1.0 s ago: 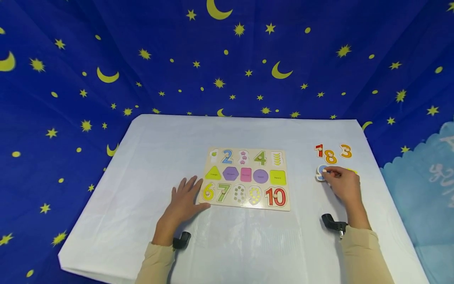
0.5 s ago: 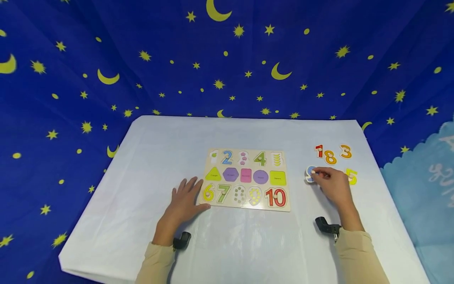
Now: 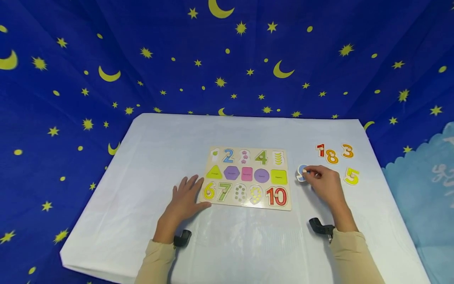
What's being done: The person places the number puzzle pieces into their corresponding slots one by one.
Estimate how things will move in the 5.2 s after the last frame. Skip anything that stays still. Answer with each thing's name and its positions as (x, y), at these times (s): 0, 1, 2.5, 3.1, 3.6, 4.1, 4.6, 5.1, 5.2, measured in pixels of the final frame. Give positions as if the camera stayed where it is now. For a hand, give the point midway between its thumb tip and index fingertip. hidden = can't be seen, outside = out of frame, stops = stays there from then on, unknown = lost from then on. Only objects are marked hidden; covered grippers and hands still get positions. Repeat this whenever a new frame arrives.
blue number 9 puzzle piece: (302, 174) (281, 180) (260, 190) (255, 194) stops
right hand: (303, 172) (282, 179) (260, 189) (256, 194) (254, 194) (255, 193) (269, 184) (287, 179) (291, 178)

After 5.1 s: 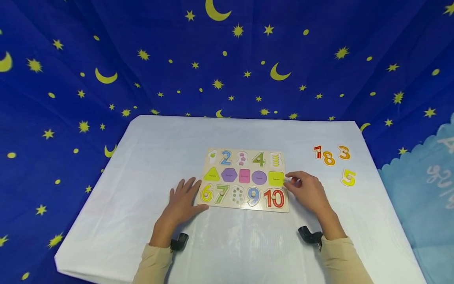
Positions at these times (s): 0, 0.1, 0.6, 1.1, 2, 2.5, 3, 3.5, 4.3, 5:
yellow number 5 puzzle piece: (348, 177) (348, 177) (348, 177) (348, 177) (348, 177) (348, 176) (347, 177) (344, 176) (329, 172) (312, 168)
right hand: (284, 181) (288, 180) (307, 176) (325, 177) (344, 176) (349, 178) (349, 178) (346, 176) (331, 171) (313, 167)

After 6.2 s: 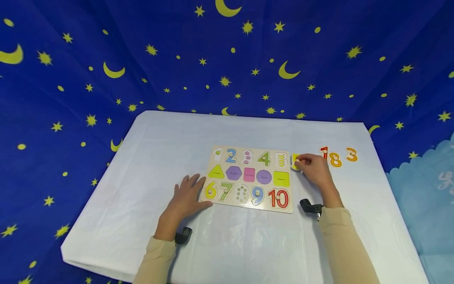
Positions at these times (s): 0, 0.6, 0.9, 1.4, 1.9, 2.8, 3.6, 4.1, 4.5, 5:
yellow number 5 puzzle piece: (296, 162) (286, 159) (282, 159) stops
right hand: (296, 161) (286, 159) (282, 159) (279, 159) (281, 158) (302, 159) (326, 157) (336, 156) stops

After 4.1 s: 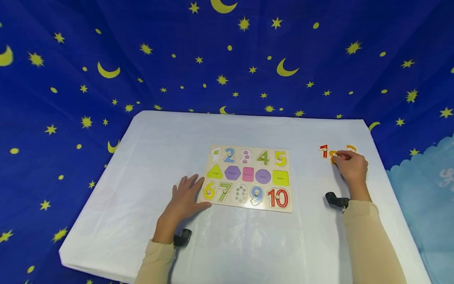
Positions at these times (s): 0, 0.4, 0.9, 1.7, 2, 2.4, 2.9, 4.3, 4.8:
orange number 8 puzzle piece: (334, 157) (334, 157) (331, 159) (323, 160) (318, 161) (309, 163) (297, 166) (267, 176) (258, 180)
right hand: (335, 155) (334, 156) (333, 157) (324, 158) (319, 158) (309, 161) (297, 163) (267, 174) (257, 179)

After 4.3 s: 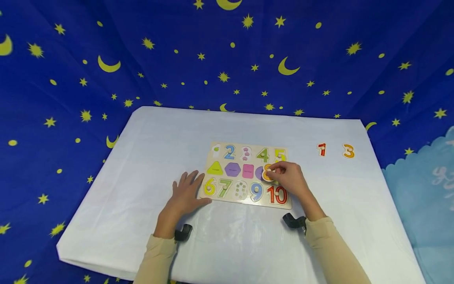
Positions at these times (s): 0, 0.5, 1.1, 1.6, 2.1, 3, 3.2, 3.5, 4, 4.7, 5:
orange number 8 puzzle piece: (267, 174) (258, 177) (244, 187) (240, 190) stops
right hand: (267, 171) (257, 176) (243, 187) (238, 190) (242, 187) (283, 162) (288, 160) (297, 159) (309, 158) (325, 156) (331, 154)

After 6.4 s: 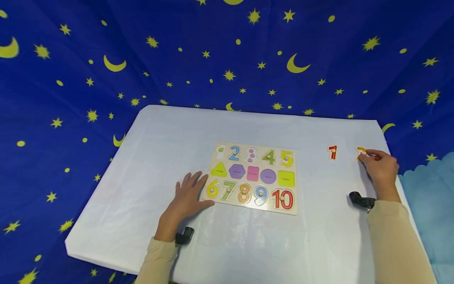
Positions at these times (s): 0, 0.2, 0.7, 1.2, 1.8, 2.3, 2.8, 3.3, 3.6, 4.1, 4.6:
orange number 3 puzzle piece: (362, 153) (362, 155) (361, 156) (361, 157) (357, 160) (353, 160) (343, 160) (336, 159) (331, 160) (321, 160) (314, 159)
right hand: (364, 152) (365, 153) (366, 154) (365, 155) (362, 158) (357, 157) (347, 158) (341, 157) (335, 157) (325, 157) (318, 156)

